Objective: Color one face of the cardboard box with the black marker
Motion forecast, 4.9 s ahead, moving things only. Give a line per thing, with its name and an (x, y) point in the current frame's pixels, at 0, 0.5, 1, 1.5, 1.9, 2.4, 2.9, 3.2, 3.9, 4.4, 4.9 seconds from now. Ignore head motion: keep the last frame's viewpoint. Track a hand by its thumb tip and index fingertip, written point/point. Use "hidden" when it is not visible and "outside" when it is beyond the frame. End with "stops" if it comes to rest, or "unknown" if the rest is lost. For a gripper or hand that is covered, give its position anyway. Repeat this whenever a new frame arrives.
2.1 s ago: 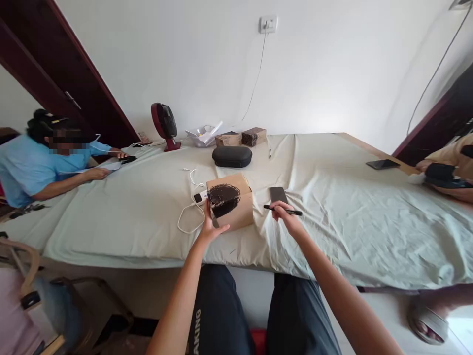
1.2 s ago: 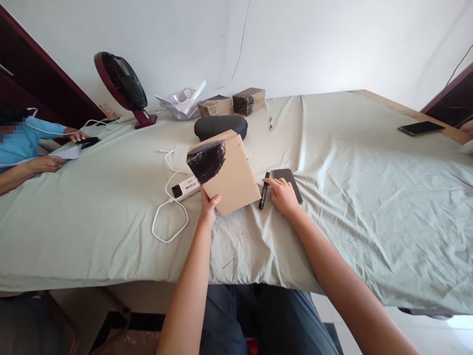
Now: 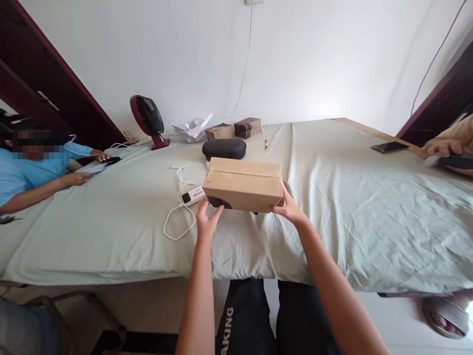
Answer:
cardboard box with black scribbled patch: (243, 184) (242, 211) (244, 198) (245, 183) (243, 184) (244, 185) (244, 185) (243, 186) (243, 185) (242, 185) (246, 188)
left hand: (222, 205)/(214, 197) (204, 230)/(200, 212) (220, 219)/(212, 200) unknown
right hand: (265, 208)/(273, 171) (282, 236)/(279, 184) unknown

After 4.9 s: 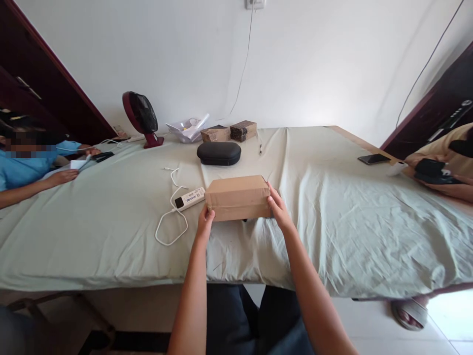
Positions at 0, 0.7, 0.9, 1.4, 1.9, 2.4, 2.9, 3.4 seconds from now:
cardboard box with black scribbled patch: (238, 198) (238, 241) (236, 243) (241, 234) (233, 249) (245, 257) (276, 256) (259, 257)
left hand: (215, 209)/(216, 202) (201, 258)/(203, 238) (195, 259)/(200, 236) (171, 233)/(194, 224) (175, 278)/(176, 235) (212, 305)/(173, 238) (232, 289)/(217, 235) (230, 278)/(215, 234)
right hand: (267, 196)/(265, 182) (283, 238)/(279, 211) (286, 239)/(280, 210) (303, 231)/(288, 206) (295, 279)/(290, 208) (292, 282)/(288, 217) (308, 293)/(332, 217) (301, 298)/(298, 235)

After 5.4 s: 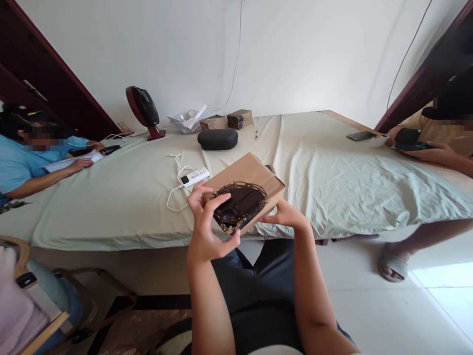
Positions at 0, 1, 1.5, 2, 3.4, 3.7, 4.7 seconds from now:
cardboard box with black scribbled patch: (242, 194) (250, 197) (213, 193) (209, 193) hidden (222, 188) (240, 184)
black marker: hidden hidden (248, 175) hidden (259, 189) (276, 197) (264, 218)
left hand: (235, 228)/(229, 197) (227, 217)/(218, 179) (212, 213)/(173, 187) (212, 209)/(179, 192) unknown

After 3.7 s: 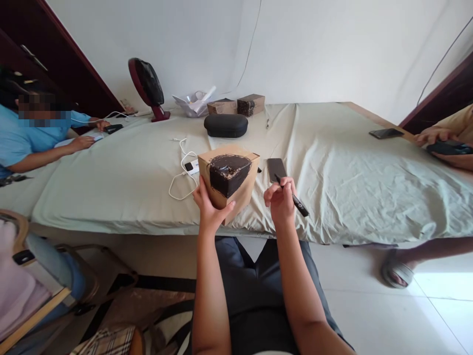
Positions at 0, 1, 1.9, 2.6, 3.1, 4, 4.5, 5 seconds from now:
cardboard box with black scribbled patch: (228, 180) (251, 177) (247, 179) (237, 174) (237, 179) (228, 153) stops
black marker: (293, 196) (278, 220) (301, 209) (263, 219) (292, 224) (260, 169) (237, 199) (238, 205)
black marker cap: (259, 171) hidden hidden hidden hidden (256, 163) (238, 178) (215, 196)
left hand: (233, 203)/(198, 178) (246, 204)/(228, 176) (236, 207)/(219, 177) (237, 204)/(206, 178) (234, 206)/(206, 183) (220, 198)/(210, 188) (227, 195)/(226, 196) (210, 189)/(212, 192)
right hand: (290, 183)/(279, 185) (260, 199)/(261, 194) (280, 197)/(280, 199) (249, 208)/(247, 208) (282, 210)/(280, 204) (258, 167)/(256, 159) (230, 201)/(224, 200) (229, 208)/(225, 206)

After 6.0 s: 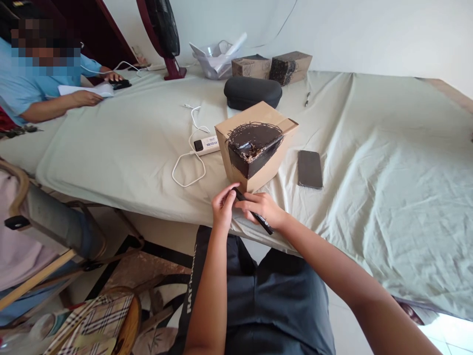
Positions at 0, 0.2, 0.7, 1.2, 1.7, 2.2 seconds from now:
cardboard box with black scribbled patch: (256, 147) (256, 147) (256, 147) (256, 147) (240, 132) (246, 138)
black marker: (254, 212) (257, 211) (289, 200) (301, 156) (284, 154) (289, 155)
black marker cap: (239, 193) (238, 192) (263, 183) (284, 171) (282, 169) (288, 168)
left hand: (234, 189)/(238, 184) (233, 190)/(238, 184) (224, 188)/(235, 186) (266, 193)/(221, 169) (230, 160)/(214, 137) (230, 162)/(222, 141)
right hand: (244, 206)/(234, 206) (244, 206)/(233, 201) (265, 191)/(262, 182) (289, 159)/(283, 172) (273, 163)/(280, 178) (284, 168)/(288, 170)

